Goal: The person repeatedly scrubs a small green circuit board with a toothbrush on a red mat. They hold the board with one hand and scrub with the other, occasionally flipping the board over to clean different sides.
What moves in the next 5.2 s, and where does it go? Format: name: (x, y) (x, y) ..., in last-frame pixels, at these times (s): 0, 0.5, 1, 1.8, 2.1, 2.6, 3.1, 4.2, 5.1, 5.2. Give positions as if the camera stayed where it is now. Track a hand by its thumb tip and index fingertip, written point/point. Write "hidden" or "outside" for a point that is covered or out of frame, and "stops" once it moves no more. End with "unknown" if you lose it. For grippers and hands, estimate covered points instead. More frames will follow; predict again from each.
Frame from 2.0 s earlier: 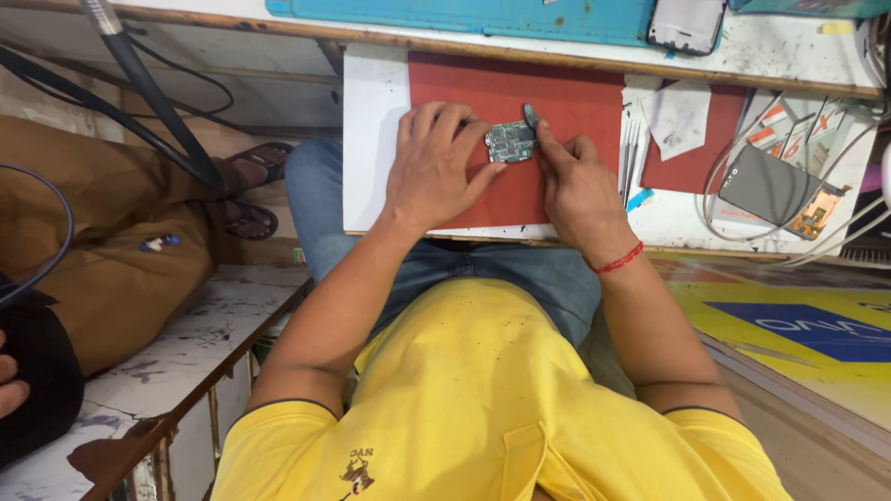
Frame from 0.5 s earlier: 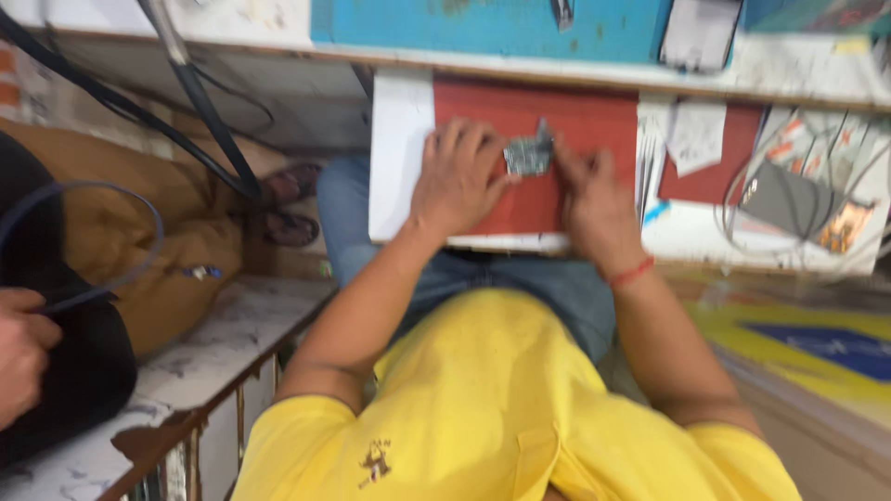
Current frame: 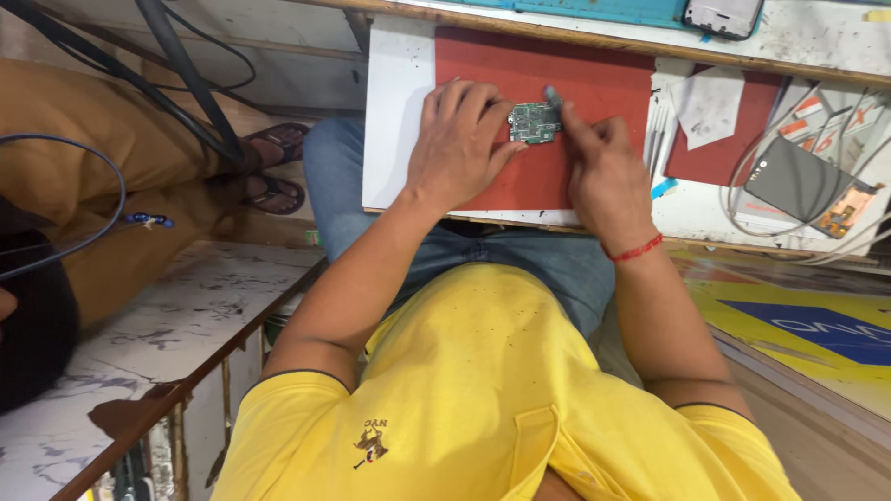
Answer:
small green circuit board: (533, 122) (533, 118) (534, 120) (536, 122) (536, 122) (539, 117) (534, 120) (535, 123) (516, 132) (517, 136)
purple toothbrush: (557, 104) (561, 103) (543, 114) (535, 128) (528, 129) (530, 127) (543, 114) (544, 123) (294, 303) (280, 241)
left hand: (524, 150)/(512, 106) (523, 149)/(513, 104) (520, 151)/(511, 107) (519, 158)/(511, 107) (520, 155)/(510, 108) (517, 152)/(505, 108) (518, 151)/(509, 107) (520, 153)/(508, 109) (497, 169)/(488, 124) (497, 171)/(490, 128)
right hand: (575, 167)/(555, 120) (575, 167)/(556, 120) (556, 163)/(547, 127) (559, 169)/(545, 124) (567, 170)/(543, 125) (555, 166)/(540, 124) (563, 165)/(544, 122) (556, 163)/(546, 121) (347, 309)/(291, 288) (335, 233)/(294, 216)

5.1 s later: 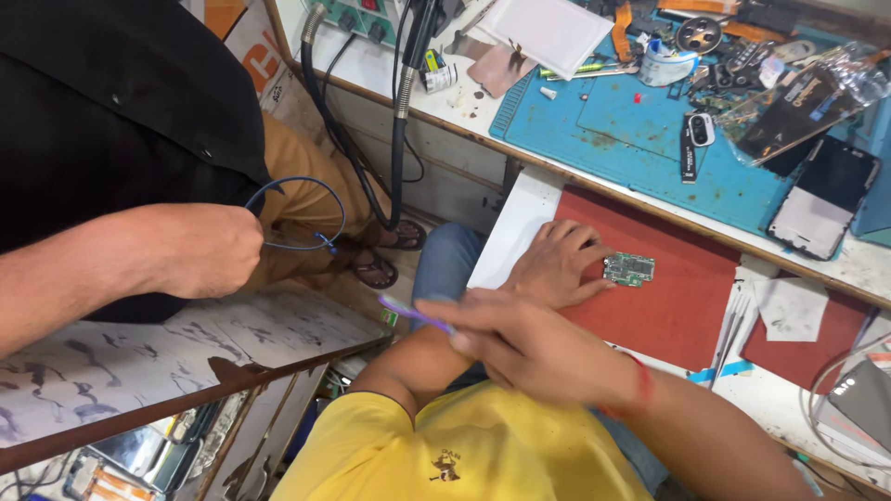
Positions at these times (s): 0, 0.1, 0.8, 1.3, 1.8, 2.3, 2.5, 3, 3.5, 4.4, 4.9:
purple toothbrush: (443, 326) (442, 280) (660, 213) (645, 229) (624, 278) (632, 270) (628, 274) (648, 287) (646, 280) (637, 283) (678, 277)
left hand: (602, 291)/(606, 255) (602, 293)/(607, 258) (608, 287)/(606, 261) (612, 287)/(616, 256) (614, 289)/(617, 258) (620, 288)/(622, 252) (620, 288)/(621, 252) (621, 292)/(627, 248) (624, 291)/(626, 254) (616, 286)/(618, 253) (616, 288)/(624, 250)
right hand: (479, 345)/(444, 314) (483, 288)/(457, 267) (694, 216)/(663, 189) (662, 256)/(649, 221) (645, 317)/(637, 281) (654, 316)/(639, 273) (643, 316)/(633, 276) (651, 315)/(651, 281) (648, 315)/(651, 284) (637, 323)/(639, 292) (687, 302)/(669, 286)

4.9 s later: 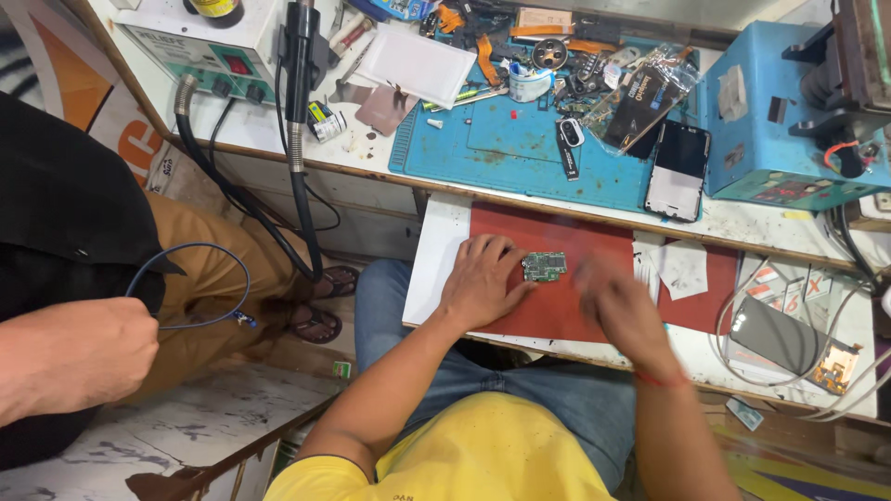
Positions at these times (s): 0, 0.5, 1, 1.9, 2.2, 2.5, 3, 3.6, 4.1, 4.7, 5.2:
purple toothbrush: (576, 259) (554, 248) (415, 333) (545, 276) (546, 269) (549, 262) (544, 263) (556, 255) (550, 262) (563, 262) (561, 252)
right hand: (590, 279)/(572, 270) (553, 271)/(550, 240) (467, 366)/(426, 341) (571, 315)/(552, 280) (576, 310)/(558, 270) (577, 306)/(557, 266) (574, 301)/(552, 266) (567, 290)/(561, 261) (559, 289)/(554, 262) (569, 294)/(567, 267) (578, 290)/(568, 259)

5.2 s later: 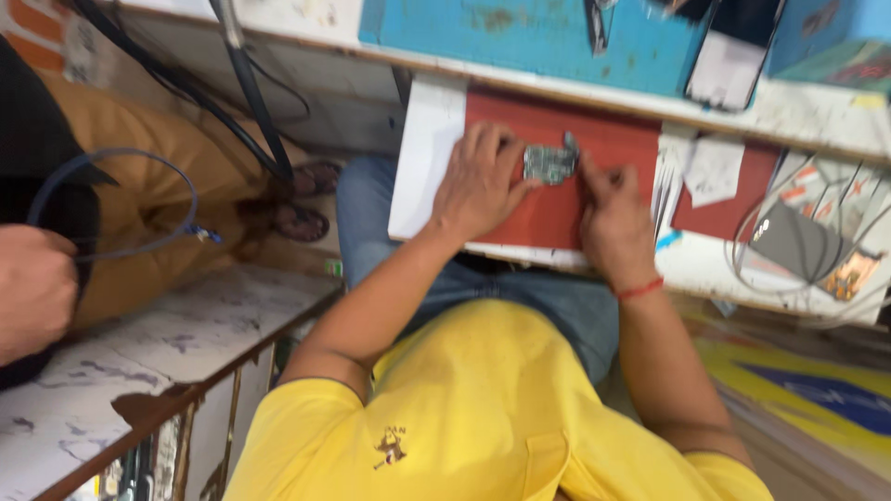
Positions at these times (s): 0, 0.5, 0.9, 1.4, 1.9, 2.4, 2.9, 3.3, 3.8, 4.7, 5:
purple toothbrush: (575, 150) (549, 148) (579, 151) (582, 146) (542, 183) (561, 173) (561, 182) (548, 178) (624, 151) (710, 168) (663, 167)
left hand: (537, 187)/(525, 146) (537, 179)/(529, 124) (535, 177)/(531, 138) (537, 176)/(530, 136) (527, 202)/(524, 162) (536, 185)/(532, 144) (532, 198)/(525, 157) (535, 190)/(529, 153) stops
right hand: (591, 196)/(582, 159) (576, 195)/(554, 155) (584, 191)/(578, 157) (584, 192)/(584, 158) (553, 227)/(541, 191) (584, 204)/(570, 162) (575, 213)/(565, 178) (563, 211)/(556, 182) (615, 184)/(609, 148) (725, 174)/(735, 124) (661, 180)/(670, 143)

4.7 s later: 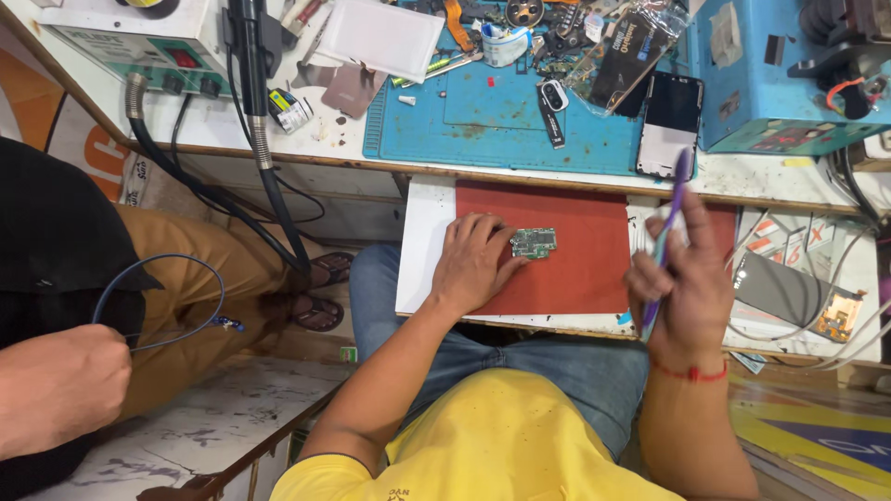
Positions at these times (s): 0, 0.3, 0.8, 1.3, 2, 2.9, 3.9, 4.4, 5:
purple toothbrush: (664, 239) (630, 238) (530, 259) (528, 260) (534, 252) (535, 254) (532, 236) (553, 221) (534, 249)
right hand: (676, 244)/(677, 203) (630, 249)/(633, 218) (546, 292)/(533, 263) (545, 295)/(531, 264) (559, 290)/(541, 254) (559, 278)/(544, 248) (555, 267)/(537, 237) (570, 267)/(550, 232) (567, 278)/(545, 242)

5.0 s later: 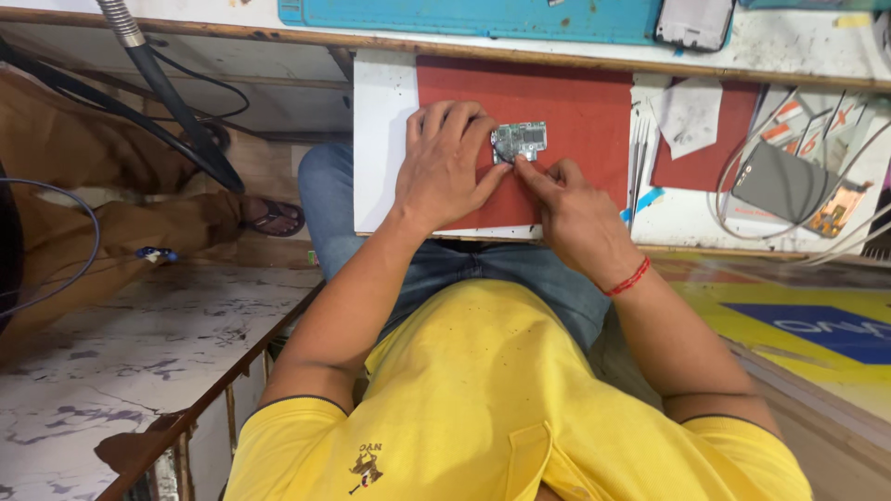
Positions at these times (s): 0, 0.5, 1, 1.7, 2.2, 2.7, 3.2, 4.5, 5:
small green circuit board: (519, 141) (519, 143) (505, 144) (508, 152) (508, 150) (503, 142) (502, 148) (512, 141) (511, 141)
purple toothbrush: (512, 157) (530, 162) (511, 153) (515, 156) (450, 361) (514, 154) (499, 165) (499, 161) (511, 157)
left hand: (502, 169)/(489, 125) (504, 173)/(490, 132) (494, 174)/(479, 131) (494, 181)/(480, 140) (494, 179)/(478, 136) (493, 173)/(475, 132) (489, 181)/(472, 137) (497, 170)/(486, 125) (497, 166)/(488, 123)
right hand: (552, 190)/(525, 148) (557, 203)/(538, 150) (522, 192)/(518, 156) (529, 192)/(524, 160) (468, 363)/(428, 358) (531, 188)/(519, 151) (531, 195)/(513, 162) (545, 194)/(517, 153) (545, 189)/(526, 150)

